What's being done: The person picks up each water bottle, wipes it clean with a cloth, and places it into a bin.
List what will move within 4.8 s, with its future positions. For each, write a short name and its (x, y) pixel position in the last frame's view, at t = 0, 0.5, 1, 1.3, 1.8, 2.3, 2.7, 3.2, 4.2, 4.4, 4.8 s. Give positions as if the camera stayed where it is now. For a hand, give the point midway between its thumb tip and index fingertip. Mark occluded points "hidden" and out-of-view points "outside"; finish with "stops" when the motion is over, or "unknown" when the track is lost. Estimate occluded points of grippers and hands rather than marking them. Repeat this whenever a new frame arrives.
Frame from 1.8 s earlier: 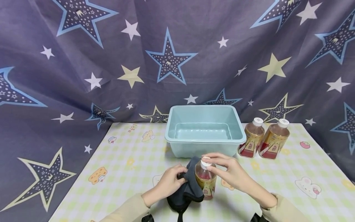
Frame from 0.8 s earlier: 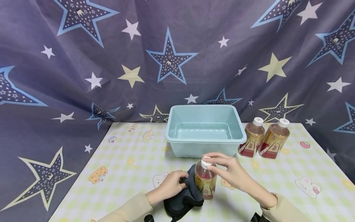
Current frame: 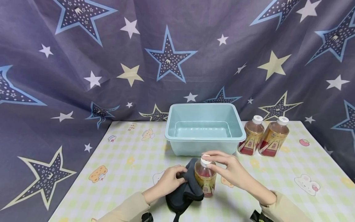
dark gray cloth: (186, 189) (187, 180) (187, 184) (187, 188) (186, 193) (184, 194) (180, 193) (177, 193) (178, 193) (178, 193) (181, 186)
left hand: (183, 175) (184, 170) (184, 173) (184, 176) (183, 180) (181, 180) (177, 180) (174, 180) (174, 180) (175, 180) (176, 175)

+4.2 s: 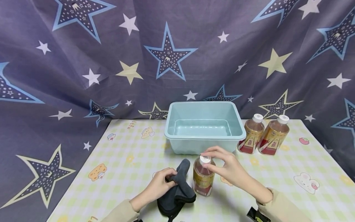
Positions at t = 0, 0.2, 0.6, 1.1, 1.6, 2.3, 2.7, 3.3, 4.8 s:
dark gray cloth: (177, 192) (177, 192) (180, 185) (187, 181) (186, 182) (185, 191) (185, 192) (187, 186) (185, 193)
left hand: (174, 179) (174, 179) (176, 174) (183, 170) (183, 172) (181, 178) (181, 179) (184, 174) (181, 178)

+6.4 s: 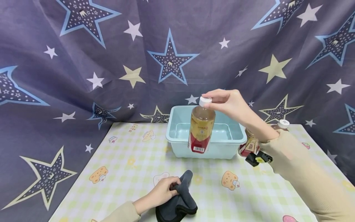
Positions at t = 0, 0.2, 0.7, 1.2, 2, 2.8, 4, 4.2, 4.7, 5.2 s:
white-capped tea bottle: (201, 126) (199, 120) (194, 112) (190, 117) (187, 126) (187, 129) stops
right hand: (199, 101) (195, 94) (189, 90) (183, 98) (181, 112) (180, 118) (183, 117) (187, 116) (208, 115) (231, 114)

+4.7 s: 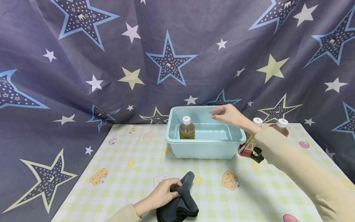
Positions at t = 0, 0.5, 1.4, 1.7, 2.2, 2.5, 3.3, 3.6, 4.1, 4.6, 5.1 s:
white-capped tea bottle: (248, 143) (248, 143) (248, 143) (249, 138) (250, 139) (250, 140) (252, 145) (251, 148) (244, 154) (234, 163) (222, 169)
right hand: (206, 115) (230, 114) (248, 118) (249, 120) (249, 121) (251, 121) (255, 125) (254, 128) (248, 134) (234, 142) (219, 150)

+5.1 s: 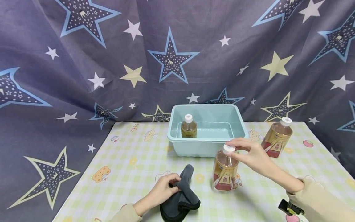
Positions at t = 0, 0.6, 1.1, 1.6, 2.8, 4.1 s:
dark gray cloth: (180, 195) (180, 195) (180, 193) (181, 187) (193, 181) (189, 193)
white-capped tea bottle: (225, 169) (216, 174) (211, 176) stops
left hand: (178, 185) (178, 183) (177, 179) (178, 173) (189, 169) (186, 179)
right hand: (222, 149) (212, 154) (206, 157) (204, 160) stops

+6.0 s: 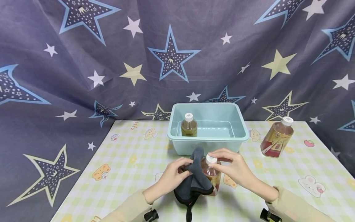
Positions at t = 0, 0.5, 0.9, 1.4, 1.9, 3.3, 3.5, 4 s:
dark gray cloth: (193, 179) (193, 179) (192, 183) (191, 189) (190, 193) (193, 179) (192, 180) (191, 187)
left hand: (190, 167) (189, 168) (188, 171) (187, 177) (187, 180) (188, 167) (188, 169) (187, 174)

